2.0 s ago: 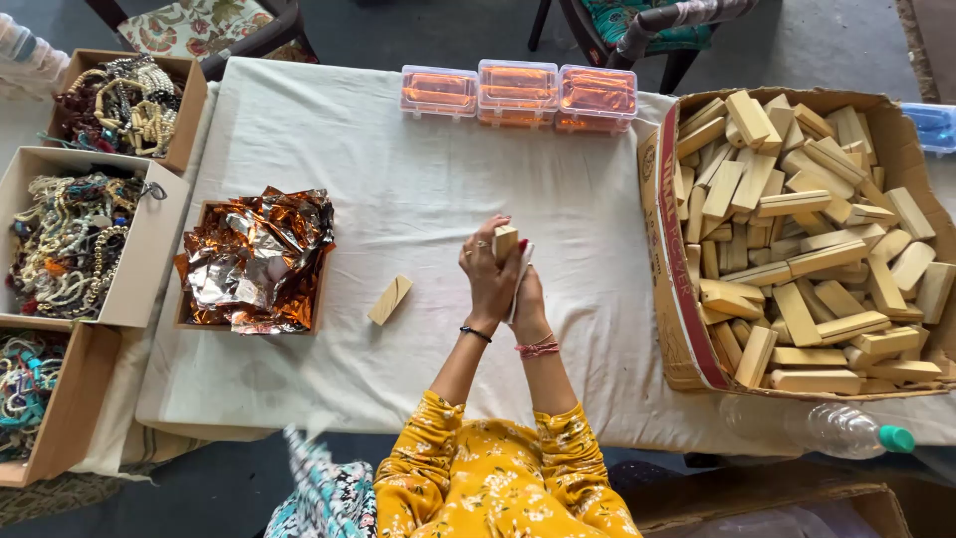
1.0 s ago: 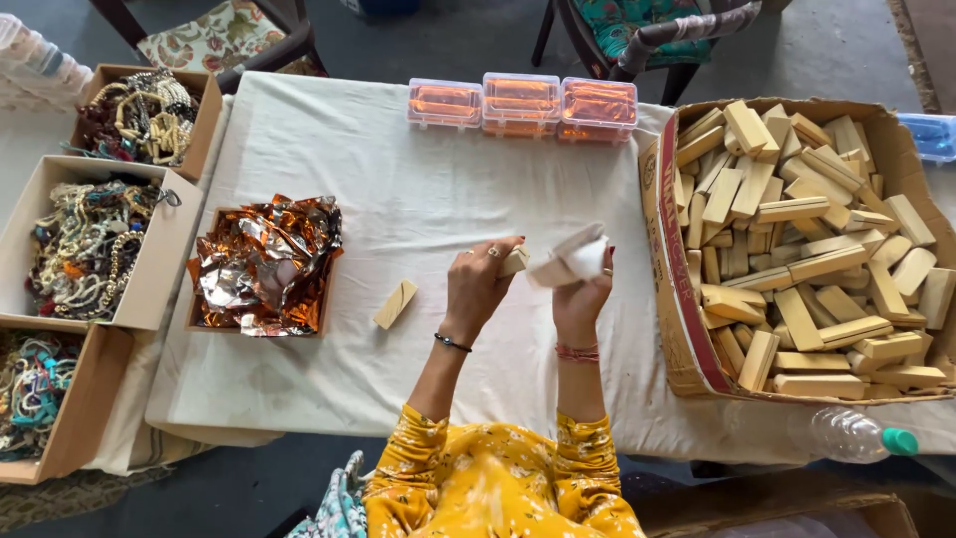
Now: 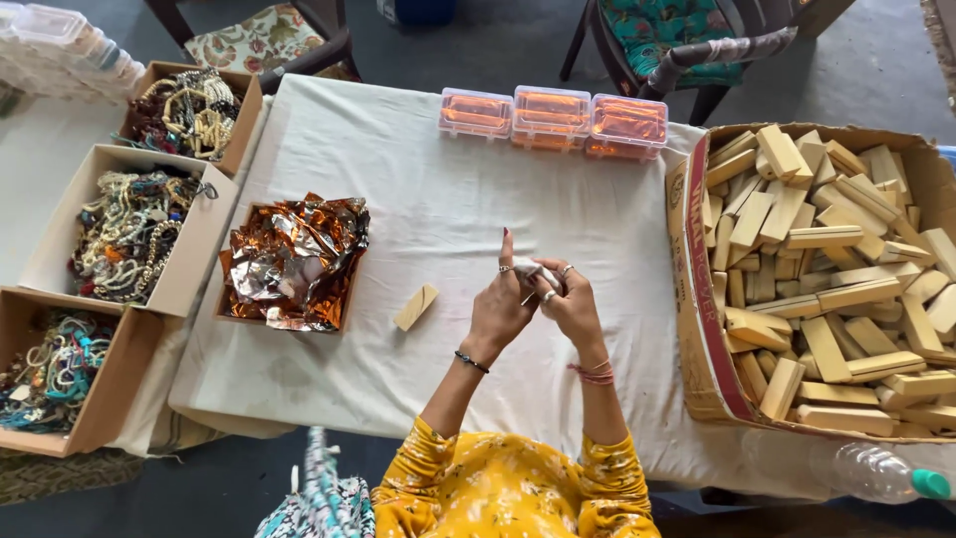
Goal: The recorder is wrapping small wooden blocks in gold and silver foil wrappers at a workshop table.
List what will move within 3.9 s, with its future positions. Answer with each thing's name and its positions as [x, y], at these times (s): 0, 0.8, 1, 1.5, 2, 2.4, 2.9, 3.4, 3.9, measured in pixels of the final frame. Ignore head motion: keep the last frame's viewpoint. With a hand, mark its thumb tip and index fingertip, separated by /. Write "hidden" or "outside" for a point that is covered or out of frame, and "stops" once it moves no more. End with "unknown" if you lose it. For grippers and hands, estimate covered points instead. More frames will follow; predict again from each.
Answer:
small wooden block: [415, 308] [426, 302] [456, 292] [537, 268] [528, 285] [515, 303] [503, 302] [476, 292] [491, 299]
white wiping cloth: [535, 273] [647, 341] [631, 311] [529, 282] [547, 261] [521, 283] [514, 287] [547, 295] [516, 290]
left hand: [543, 291]/[500, 231] [419, 321]/[409, 289] [455, 305]/[446, 281] [525, 293]/[500, 251] [531, 285]/[499, 247] [502, 283]/[528, 287] [489, 280]/[516, 277] [452, 277]/[483, 270] [467, 277]/[513, 278]
right hand: [537, 278]/[533, 265] [646, 340]/[656, 340] [631, 320]/[638, 311] [524, 296]/[517, 272] [555, 272]/[548, 253] [534, 285]/[527, 272] [522, 300]/[520, 279] [581, 288]/[575, 276] [521, 302]/[516, 289]

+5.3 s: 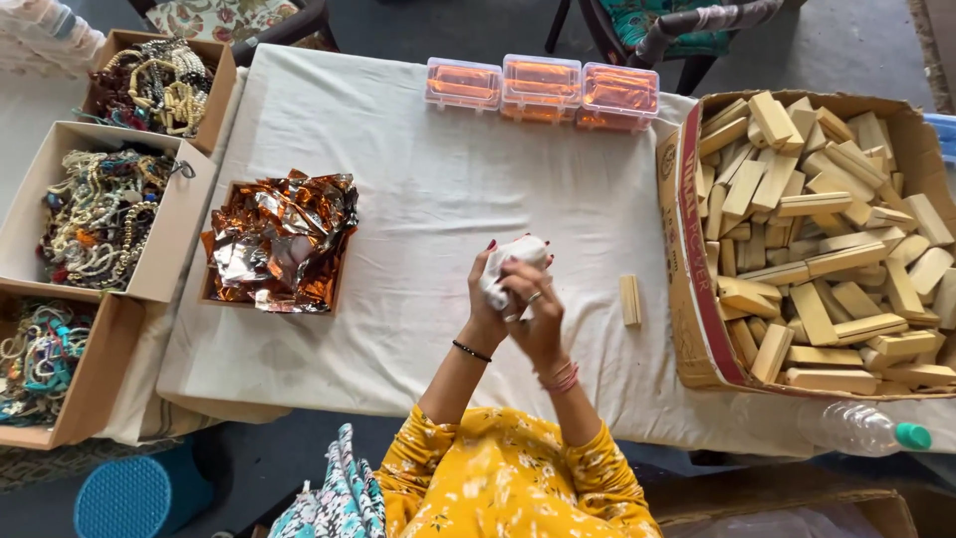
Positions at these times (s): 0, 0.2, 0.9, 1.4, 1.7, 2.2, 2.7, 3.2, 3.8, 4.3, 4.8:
small wooden block: hidden hidden hidden [538, 267] [528, 260] [511, 247] [499, 241] [488, 236] [529, 242] [508, 240] [511, 228]
white wiping cloth: [511, 265] [519, 265] [509, 272] [536, 246] [572, 248] [521, 201] [502, 239] [494, 263] [552, 218] [526, 220] [534, 204]
left hand: [491, 250]/[528, 246] [494, 250]/[525, 252] [470, 245]/[525, 247] [505, 252]/[521, 243] [526, 263]/[526, 252] [511, 228]/[528, 234] [492, 251]/[509, 242] [481, 245]/[477, 228] [535, 249]/[523, 243] [514, 241]/[508, 224] [520, 231]/[508, 211]
right hand: [505, 292]/[507, 284] [518, 283]/[522, 273] [513, 288]/[507, 266] [542, 281]/[540, 262] [583, 256]/[591, 240] [538, 213]/[539, 189] [502, 258]/[506, 231] [496, 267]/[500, 257] [558, 208]/[555, 210] [525, 232]/[525, 221] [536, 222]/[531, 208]

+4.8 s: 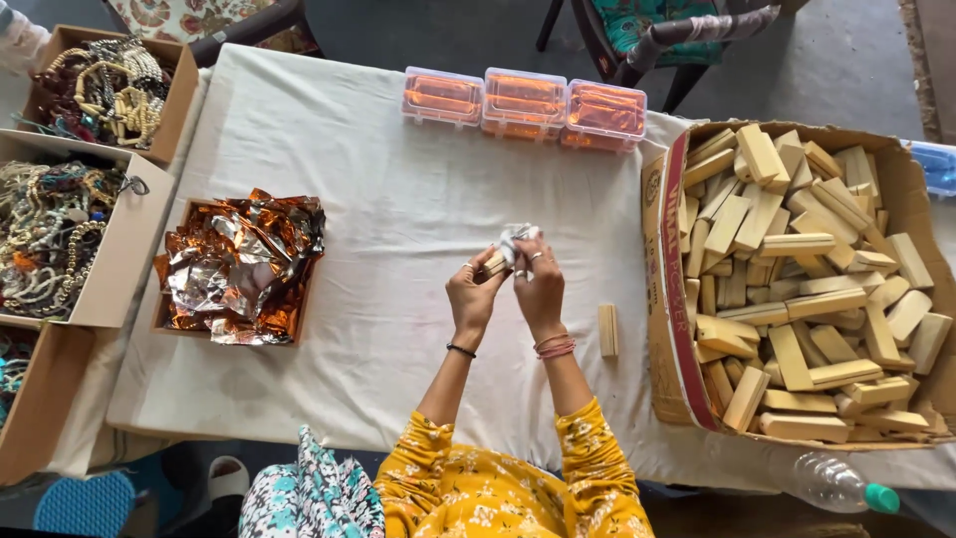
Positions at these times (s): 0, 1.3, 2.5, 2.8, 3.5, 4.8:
white wiping cloth: [517, 244] [506, 248] [500, 254] [503, 253] [492, 278] [471, 272]
left hand: [502, 268]/[490, 246] [483, 272]/[482, 257] [482, 257]/[508, 245] [487, 237]/[520, 234] [465, 252]/[499, 249] [450, 244]/[484, 238]
right hand: [519, 262]/[513, 248] [512, 272]/[515, 248] [506, 276]/[505, 252] [512, 278]/[512, 251] [506, 280]/[504, 265] [481, 296]/[473, 273]

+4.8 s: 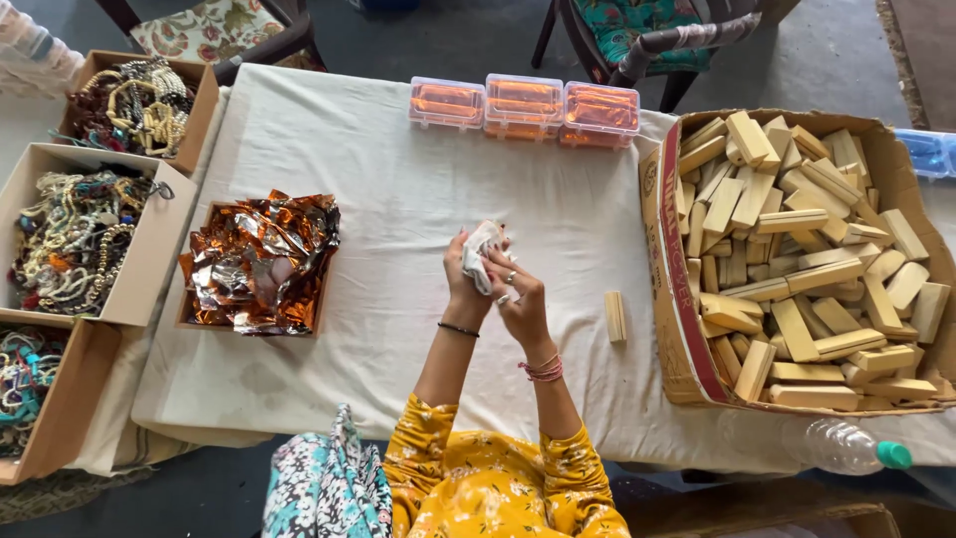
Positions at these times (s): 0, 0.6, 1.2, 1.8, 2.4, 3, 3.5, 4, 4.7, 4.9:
small wooden block: hidden [492, 277] [501, 261] [498, 251] [500, 264] [499, 264] [494, 259] [505, 269] hidden hidden
white wiping cloth: [484, 256] [501, 262] [503, 264] [505, 266] [515, 297] [511, 285] [507, 298] [517, 313] [508, 317] [494, 292]
left hand: [463, 232]/[495, 226] [476, 250]/[502, 242] [482, 244]/[498, 231] [482, 256]/[492, 236] [501, 243]/[502, 242] [485, 245]/[506, 246] [485, 247]/[501, 243] [493, 257]/[508, 259] [500, 259]/[505, 257] [472, 250]/[473, 247]
right hand: [495, 278]/[487, 256] [509, 263]/[507, 252] [503, 291]/[500, 287] [509, 271]/[503, 266] [511, 274]/[510, 261] [517, 271]/[509, 269] [518, 274]/[507, 276] [524, 273]/[509, 288] [518, 277]/[500, 279] [500, 282]/[493, 299]

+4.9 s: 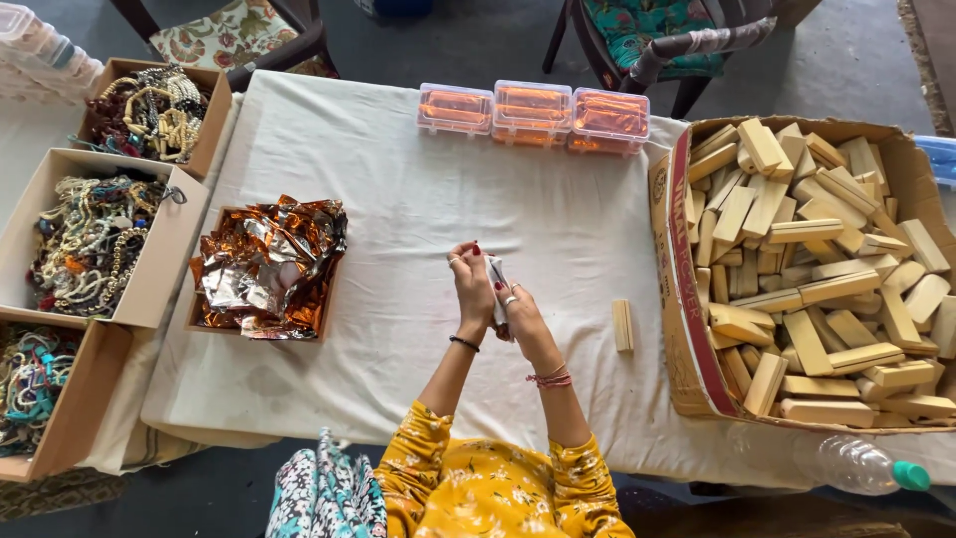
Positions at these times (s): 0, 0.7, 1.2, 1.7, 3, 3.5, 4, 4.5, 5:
small wooden block: hidden [548, 315] [589, 317] stops
white wiping cloth: [497, 291] [565, 298] [630, 293] [574, 335] stops
left hand: [476, 250]/[476, 246] [527, 338]/[525, 314] [458, 352]/[468, 347] [446, 364]/[452, 358] [267, 285]/[259, 283] [315, 258]/[297, 254] [327, 258]/[322, 237] [327, 260]/[326, 244] [325, 257]/[323, 248]
right hand: [503, 282]/[496, 299] [554, 306]/[561, 299] [618, 300]/[642, 297] [569, 372]/[595, 350] [475, 343]/[480, 326] [341, 239]/[340, 227] [324, 226]/[311, 202] [334, 214]/[329, 208] [323, 223]/[321, 217]

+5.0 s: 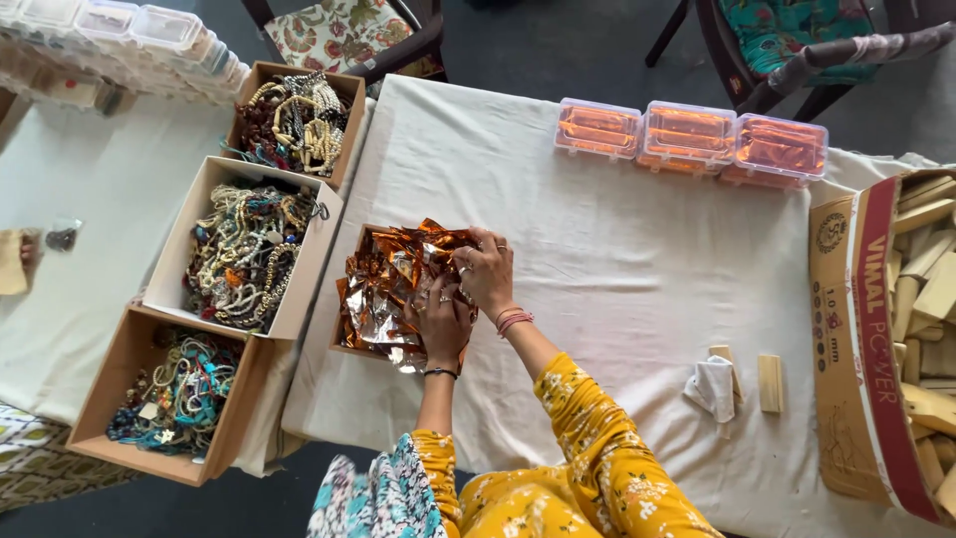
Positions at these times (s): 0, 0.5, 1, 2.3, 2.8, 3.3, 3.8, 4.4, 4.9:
silver and copper foil sheet: [453, 259] [461, 267] [476, 272] [645, 324] [628, 332] [632, 331] [635, 336] [633, 304] [632, 309]
left hand: [458, 296]/[455, 285] [456, 299]/[449, 286] [461, 296]/[445, 287] [604, 502]/[626, 468] outside/[649, 514] [648, 388]/[655, 351] [625, 387]/[639, 358] [626, 375]/[639, 364] [634, 377]/[620, 320]
right hand: [457, 260]/[456, 255] [466, 268]/[466, 264] [502, 257]/[499, 252] [670, 400]/[674, 395] [654, 403]/[658, 397] [656, 403]/[659, 398] [678, 395]/[674, 368] [627, 328]/[639, 294] [673, 334]/[676, 317]

